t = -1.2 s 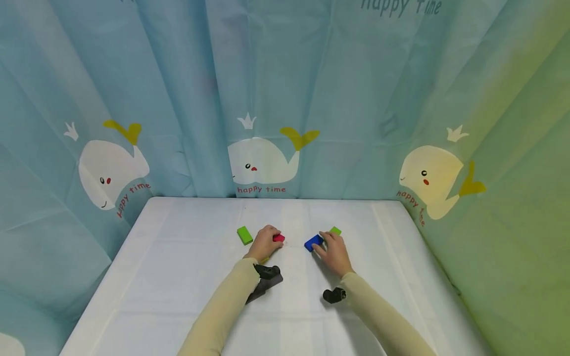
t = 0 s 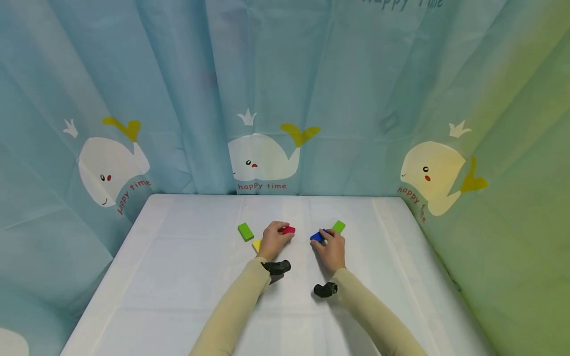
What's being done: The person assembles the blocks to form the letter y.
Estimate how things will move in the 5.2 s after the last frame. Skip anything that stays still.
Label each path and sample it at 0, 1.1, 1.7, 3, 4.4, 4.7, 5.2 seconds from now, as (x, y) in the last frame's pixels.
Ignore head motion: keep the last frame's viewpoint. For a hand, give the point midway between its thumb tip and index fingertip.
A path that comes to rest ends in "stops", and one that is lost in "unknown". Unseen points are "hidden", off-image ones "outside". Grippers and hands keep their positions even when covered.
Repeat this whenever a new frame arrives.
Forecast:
small red block: (289, 230) (306, 239) (309, 239) stops
blue block: (318, 237) (328, 230) (324, 230) (322, 234) stops
left hand: (303, 229) (320, 239) stops
right hand: (327, 236) (338, 229) (334, 230) (331, 233) (329, 233) (329, 232) (354, 218)

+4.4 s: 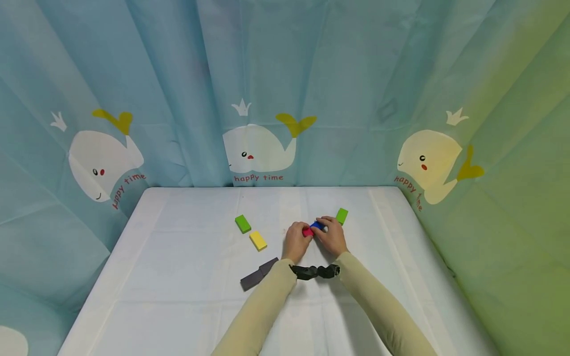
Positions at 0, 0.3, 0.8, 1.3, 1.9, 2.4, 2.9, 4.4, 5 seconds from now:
green block: (341, 216) (341, 216) (341, 216) (341, 216) (340, 218) (340, 217) (333, 214) (328, 217) (328, 217)
right hand: (326, 224) (327, 223) (351, 209) (353, 217) (352, 219) (350, 219) (345, 213) (338, 216) (339, 216)

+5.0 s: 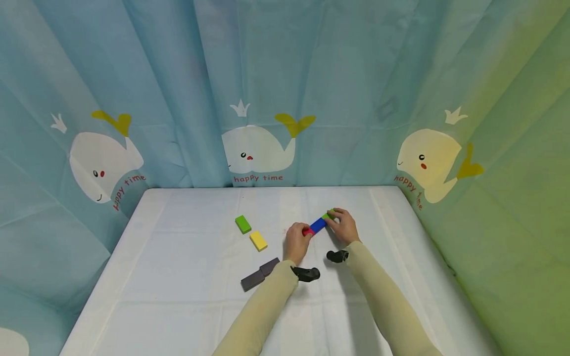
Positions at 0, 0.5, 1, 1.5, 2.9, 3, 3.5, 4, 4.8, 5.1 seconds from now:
yellow block: (258, 240) (258, 240) (258, 240) (259, 239) (271, 233) (273, 233) (280, 228) (286, 222) (298, 223) (299, 223)
left hand: (322, 230) (322, 231) (311, 221) (271, 236) (285, 234) (286, 235) (292, 228) (297, 219) (308, 222) (309, 223)
right hand: (338, 216) (338, 216) (337, 217) (323, 228) stops

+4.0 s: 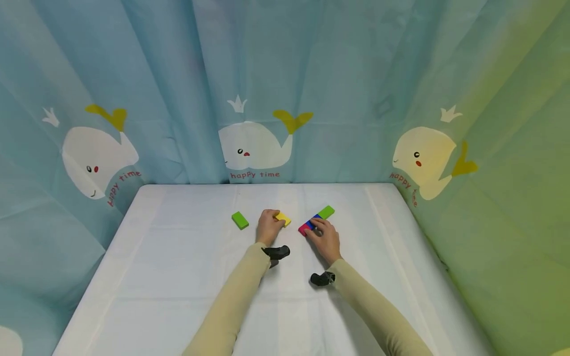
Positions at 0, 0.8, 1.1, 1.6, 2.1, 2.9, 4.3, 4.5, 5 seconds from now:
yellow block: (283, 219) (295, 220) stops
green block: (240, 220) (240, 220) (240, 220) (240, 220) (240, 220) (240, 220) (247, 220) (253, 221) (261, 223)
left hand: (294, 216) (304, 219) (306, 219) (306, 219) (306, 219) (306, 219) (258, 216) (266, 218) (275, 223)

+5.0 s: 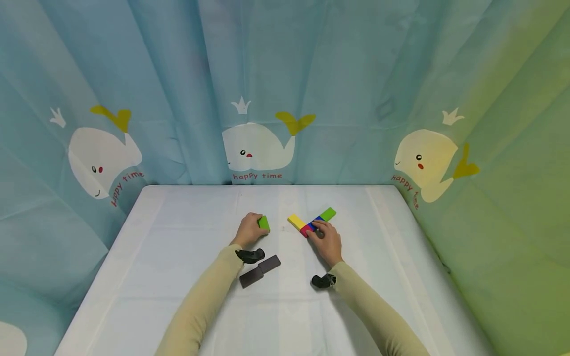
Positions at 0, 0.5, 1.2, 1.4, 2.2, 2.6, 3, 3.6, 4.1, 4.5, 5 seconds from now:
green block: (264, 223) (272, 220) (279, 212) (279, 210) (285, 209) stops
left hand: (277, 224) (284, 218) (290, 211) (290, 208) (295, 209) (296, 210) (296, 210) (292, 208) (293, 231) (289, 253) (290, 262)

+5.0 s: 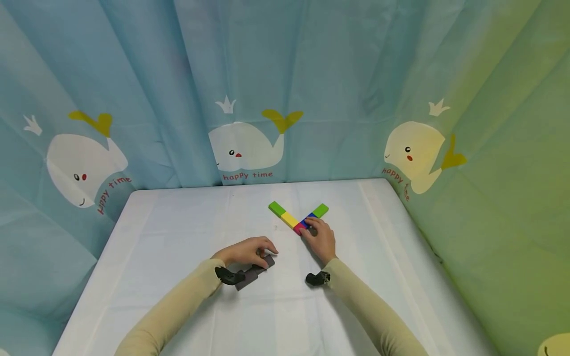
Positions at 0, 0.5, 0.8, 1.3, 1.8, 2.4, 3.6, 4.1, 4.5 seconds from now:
dark brown block: (266, 262) (265, 253) (266, 252) (268, 255) (281, 242) (287, 239) stops
left hand: (284, 261) (282, 246) (279, 248) (280, 255) (293, 242) (299, 239) (304, 235) (304, 236) (294, 236)

